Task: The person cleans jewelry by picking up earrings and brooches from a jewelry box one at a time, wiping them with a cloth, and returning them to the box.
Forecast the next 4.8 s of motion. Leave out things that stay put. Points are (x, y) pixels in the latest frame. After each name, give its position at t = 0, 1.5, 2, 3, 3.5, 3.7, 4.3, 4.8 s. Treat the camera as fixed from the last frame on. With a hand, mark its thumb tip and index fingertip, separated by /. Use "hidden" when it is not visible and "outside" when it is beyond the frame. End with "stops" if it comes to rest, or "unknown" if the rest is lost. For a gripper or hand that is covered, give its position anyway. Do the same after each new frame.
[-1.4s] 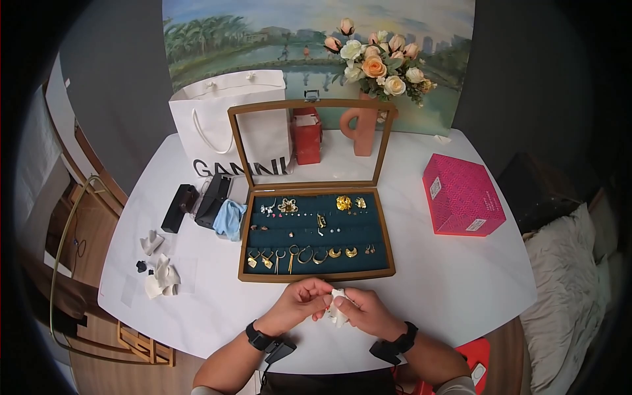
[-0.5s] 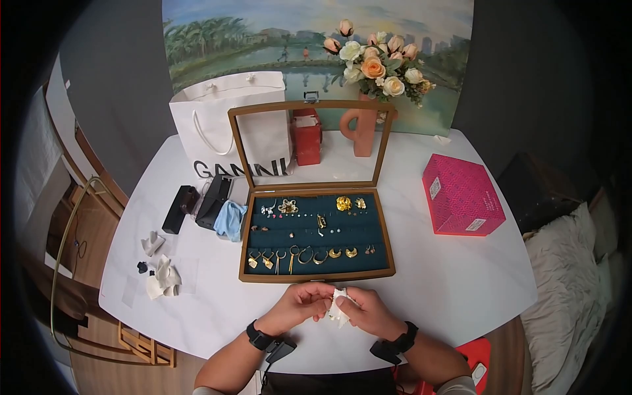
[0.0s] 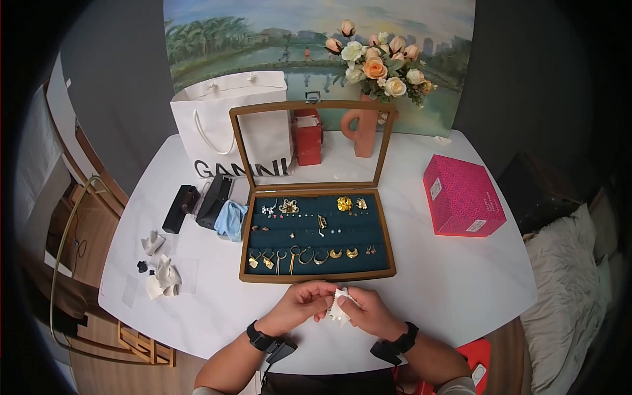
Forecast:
orange and gold brooch: hidden (333, 297) (333, 297) (333, 297) (281, 309) (294, 229) hidden hidden
left hand: (330, 301)/(340, 291) (332, 305)/(340, 294) (333, 303)/(336, 299) (333, 304)/(336, 299) (274, 314)/(284, 305) (289, 230)/(291, 225) (317, 202)/(315, 197) (320, 203)/(318, 196)
right hand: (340, 300)/(340, 305) (342, 296)/(344, 305) (342, 296)/(343, 305) (342, 296)/(344, 305) (339, 302)/(351, 308) (339, 301)/(351, 308) (345, 301)/(356, 308) (343, 303)/(351, 308)

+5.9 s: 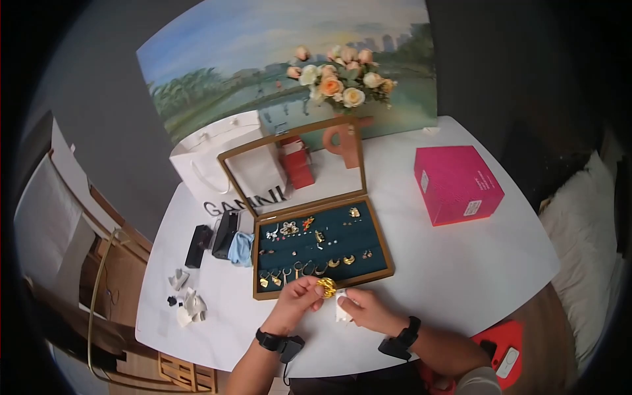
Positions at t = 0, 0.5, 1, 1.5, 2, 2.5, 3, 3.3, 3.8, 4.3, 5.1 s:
white polishing cloth: (343, 306) (341, 289) (344, 294) (337, 300) (334, 302) (328, 302) (327, 291) (327, 290) (323, 295) (322, 293) (350, 296)
round gold brooch: (326, 287) (323, 292) (318, 296) (321, 295) (317, 294) (316, 291) (313, 287) (312, 286) (310, 286) (307, 288) (322, 294)
left hand: (321, 286)/(321, 288) (317, 292)/(319, 297) (311, 292)/(317, 292) (313, 295)/(317, 299) (306, 293)/(314, 291) (304, 291)/(313, 289) (304, 287)/(311, 286) (305, 288)/(311, 286) (298, 287)/(307, 281) (294, 287)/(306, 281) (314, 296)/(320, 296)
right hand: (339, 300)/(347, 308) (347, 277)/(341, 292) (361, 287)/(345, 295) (351, 296)/(338, 300) (336, 301)/(343, 306) (334, 303)/(332, 294) (341, 293)/(342, 290) (342, 288)/(348, 288) (337, 298)/(339, 304) (335, 291)/(332, 286) (355, 294)/(354, 295)

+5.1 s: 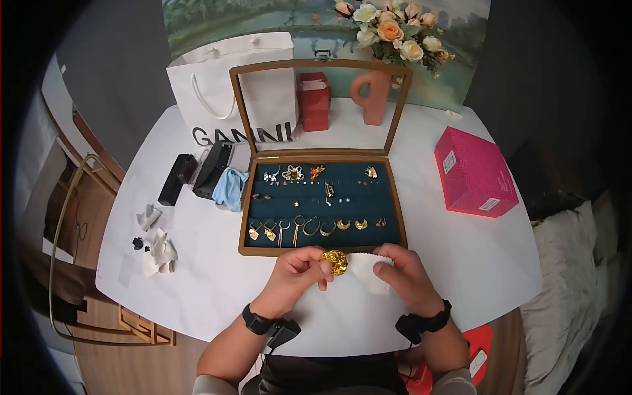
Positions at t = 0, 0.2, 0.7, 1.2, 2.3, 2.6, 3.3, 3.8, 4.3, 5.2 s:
white polishing cloth: (369, 272) (364, 276) (340, 276) (347, 277) (347, 274) (348, 273) (349, 267) (348, 267) (348, 270) (353, 262)
round gold brooch: (334, 263) (345, 271) hidden hidden hidden hidden (335, 268) (335, 261) (337, 263) (341, 266)
left hand: (327, 265)/(333, 266) (342, 275)/(343, 275) (336, 279)/(344, 271) (341, 280)/(351, 275) (338, 275)/(338, 277) (341, 270)/(343, 274) (339, 279)/(338, 265) (337, 272)/(344, 261) (336, 266)/(344, 270) (345, 270)/(343, 266)
right hand: (377, 270)/(374, 270) (362, 274)/(360, 270) (357, 269)/(356, 260) (353, 267)/(358, 275) (355, 260)/(353, 276) (356, 259)/(350, 272) (360, 254)/(346, 264) (357, 255)/(345, 267) (356, 257)/(343, 267) (359, 250)/(353, 258)

